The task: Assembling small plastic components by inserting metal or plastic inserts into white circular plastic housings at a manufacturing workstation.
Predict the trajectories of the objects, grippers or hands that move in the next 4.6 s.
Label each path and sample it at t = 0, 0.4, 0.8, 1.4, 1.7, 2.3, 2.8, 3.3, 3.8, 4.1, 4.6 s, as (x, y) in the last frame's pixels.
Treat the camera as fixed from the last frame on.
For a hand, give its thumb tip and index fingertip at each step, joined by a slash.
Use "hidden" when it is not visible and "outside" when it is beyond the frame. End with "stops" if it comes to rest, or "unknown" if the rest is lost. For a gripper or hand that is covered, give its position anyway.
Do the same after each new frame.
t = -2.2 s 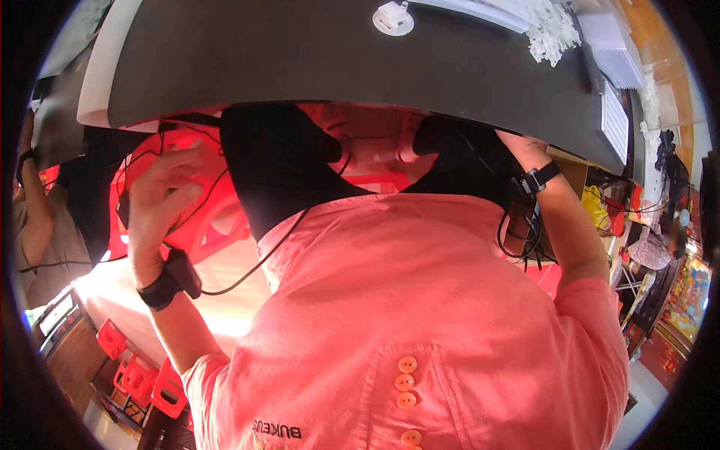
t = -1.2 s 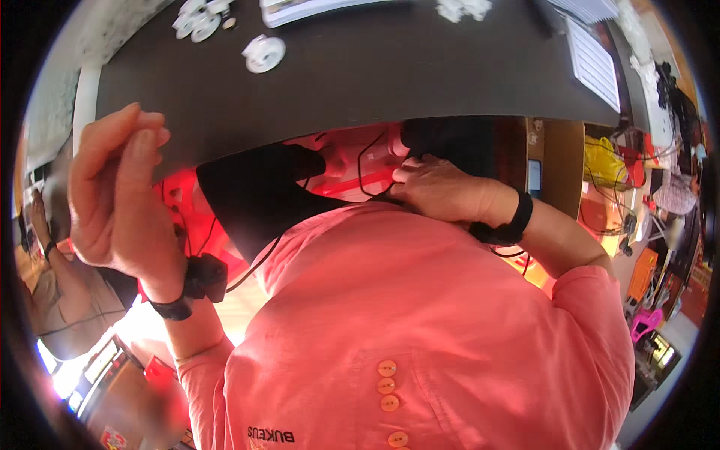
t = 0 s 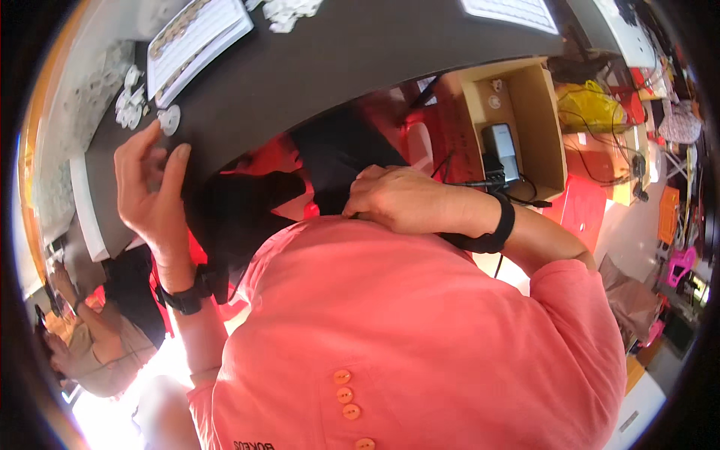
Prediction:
small silvery-white insert: hidden hidden hidden (385, 154) (385, 155) (384, 155) (375, 151) (379, 151) (403, 161) (398, 157) hidden
left hand: (181, 149)/(158, 124) (156, 185)/(135, 170) (168, 237)/(158, 225) (204, 217)/(187, 211) (204, 232)/(187, 225) (207, 240)/(195, 236) (208, 230)/(195, 226) (205, 220)/(192, 219) (206, 225)/(189, 217) (205, 221)/(189, 213) (197, 232)/(185, 222)
right hand: (366, 221)/(355, 217) (380, 217)/(366, 212) (371, 204)/(368, 199) (385, 152)/(393, 154) (382, 150)/(393, 154) (382, 142)/(393, 149) (370, 136)/(381, 146) (372, 135)/(388, 147) (399, 150)/(411, 161) (394, 143)/(406, 157) (391, 154)/(401, 159)

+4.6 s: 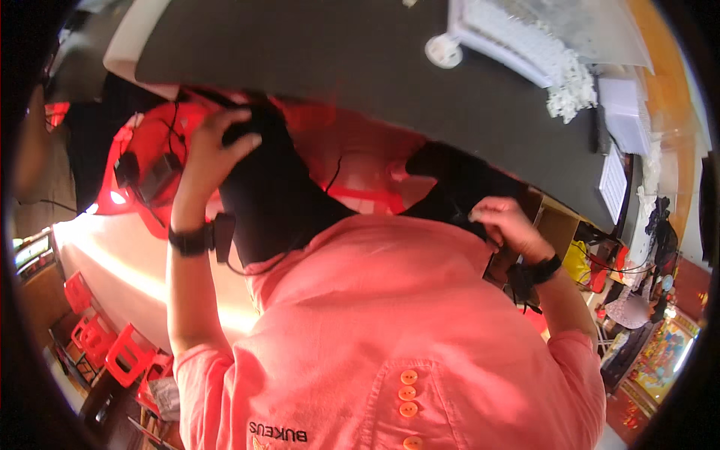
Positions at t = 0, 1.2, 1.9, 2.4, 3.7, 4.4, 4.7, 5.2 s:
white round plastic housing: (443, 51) (431, 56) (396, 78) (391, 75) (542, 77) (526, 75) (514, 71) (498, 33)
small silvery-white insert: hidden hidden hidden hidden hidden (564, 74) (542, 87) (492, 102)
left hand: (255, 139)/(246, 117) (435, 67)/(429, 45) (394, 86)/(408, 64) (393, 86)/(401, 65) (526, 62)/(532, 57) (503, 52)/(520, 53) (492, 54)/(506, 51) (471, 12)/(478, 9)
right hand: (476, 216)/(476, 223) (541, 83)/(544, 75) (425, 14)/(419, 12) (457, 113)/(452, 105) (547, 100)/(547, 96) (564, 90)/(564, 84) (542, 111)/(544, 101) (447, 130)/(451, 117)

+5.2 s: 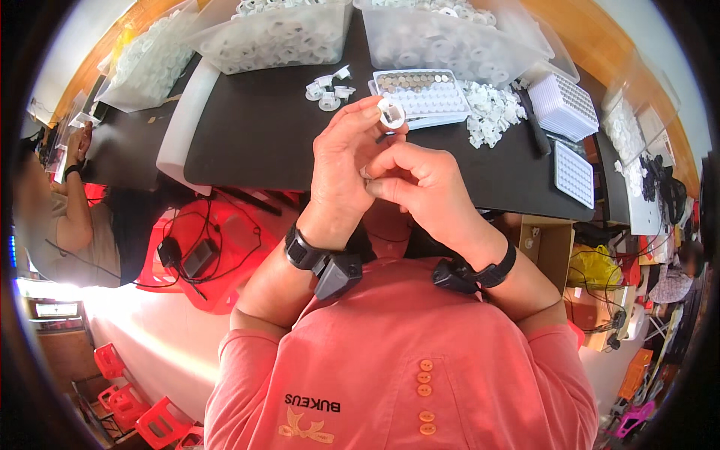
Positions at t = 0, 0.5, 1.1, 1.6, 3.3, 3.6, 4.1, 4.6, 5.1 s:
white round plastic housing: (390, 114) (389, 123) (397, 149) (396, 151) (399, 152) (402, 156) (407, 158) (409, 160) (411, 163)
small silvery-white insert: (397, 160) (369, 184) (404, 138) (404, 142) (407, 145) (409, 152) hidden hidden hidden
left hand: (368, 110)/(379, 101) (366, 119)/(382, 114) (376, 138)/(397, 135) (379, 140)/(401, 138) (383, 140)/(402, 139) (388, 142)/(406, 143) (394, 144)/(410, 147) stops
right hand: (378, 187)/(379, 179) (377, 195)/(381, 180) (412, 148)/(414, 145) (408, 153)/(416, 150) (409, 153)/(411, 153) (413, 163)/(415, 159) (417, 170)/(419, 165) (415, 173)/(420, 170) (419, 166)/(430, 159)

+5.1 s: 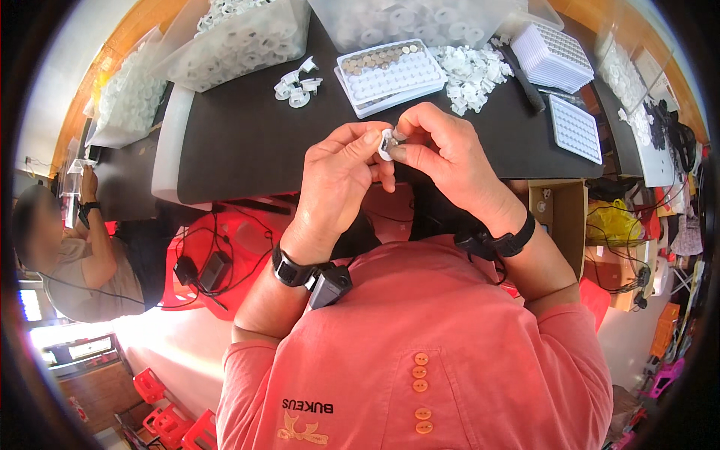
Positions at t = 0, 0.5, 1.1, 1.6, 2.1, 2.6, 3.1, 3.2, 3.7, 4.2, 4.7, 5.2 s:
white round plastic housing: (387, 144) (383, 142) (383, 142) (380, 140) (377, 129) (375, 133) (373, 128) (375, 127) (375, 129) (370, 127) (381, 131) (382, 130)
silver button cell: hidden hidden hidden hidden hidden (402, 58) (389, 94) (376, 111) (379, 124) (375, 123) (387, 128) hidden
left hand: (368, 130)/(389, 129) (364, 130)/(385, 126) (362, 130)/(383, 126) (365, 129)/(382, 127) (357, 118)/(380, 116) (352, 121)/(378, 117) (348, 117)/(377, 115) (350, 117)/(379, 114) (355, 119)/(380, 116) (355, 117)/(376, 118) (363, 122)/(380, 119) (378, 137)/(387, 114)
right hand: (396, 146)/(408, 136) (394, 147)/(404, 141) (393, 146)/(401, 141) (390, 141)/(398, 143) (409, 74)/(410, 68) (399, 68)/(397, 61) (394, 99)/(389, 88) (393, 118)/(384, 107) (386, 133)/(391, 135) (379, 128)/(384, 128) (388, 127)/(392, 126) (395, 136)/(399, 129)

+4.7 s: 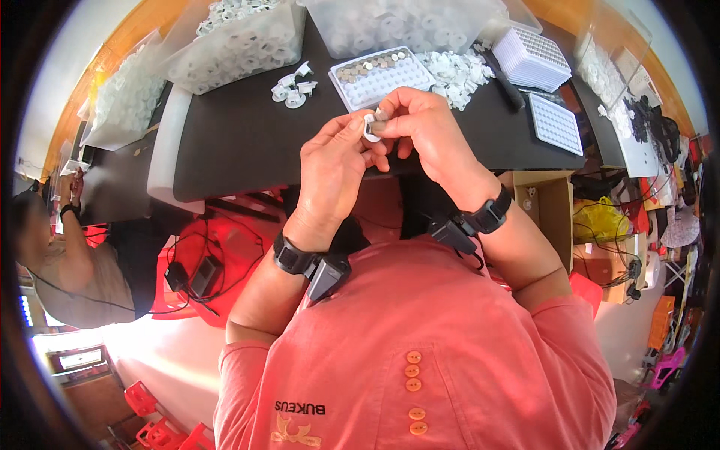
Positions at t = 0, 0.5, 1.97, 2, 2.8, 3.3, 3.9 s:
small white plastic cover: hidden hidden hidden hidden (449, 150) (414, 106) (365, 111)
left hand: (357, 119)/(372, 117) (371, 131)/(378, 111) (373, 139)/(381, 118) (373, 138)/(382, 118) (351, 129)/(369, 114) (347, 125)/(368, 112) (342, 125)/(363, 112)
right hand: (379, 123)/(383, 122) (386, 131)/(389, 124) (464, 123)/(459, 118) (462, 123)/(457, 117) (455, 173)/(459, 156) (411, 118)/(419, 116) (368, 121)/(373, 121)

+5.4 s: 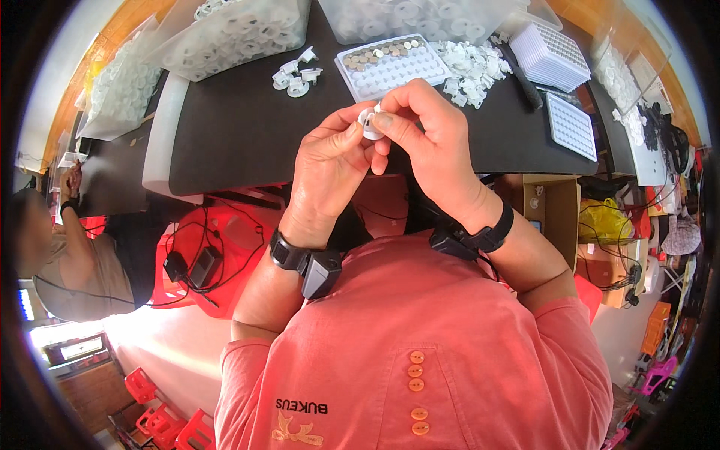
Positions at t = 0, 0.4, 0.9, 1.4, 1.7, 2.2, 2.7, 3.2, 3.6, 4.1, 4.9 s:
white round plastic housing: (297, 88) (297, 88) (297, 88) (300, 86) (296, 96) (332, 101) (342, 111) (342, 107) (355, 101) (360, 107) (369, 110)
silver button cell: hidden hidden hidden hidden hidden hidden hidden hidden (404, 45) (399, 53) (386, 76)
left hand: (351, 120)/(374, 106) (353, 123)/(374, 106) (362, 120)/(381, 104) (308, 99)/(296, 79) (305, 99)/(296, 89) (312, 100)/(330, 88) (318, 100)/(348, 97) (316, 102)/(344, 96) (329, 92)/(360, 92) (336, 96)/(370, 94) (343, 98)/(373, 107)
right hand: (379, 120)/(387, 119) (379, 122)/(390, 118) (385, 113)/(385, 98) outside (380, 102)/(384, 96) (334, 116)/(333, 89) (349, 132)/(347, 95) (387, 103)/(388, 87) (421, 54)/(416, 47) (408, 53)/(406, 47) (397, 82)/(392, 68)

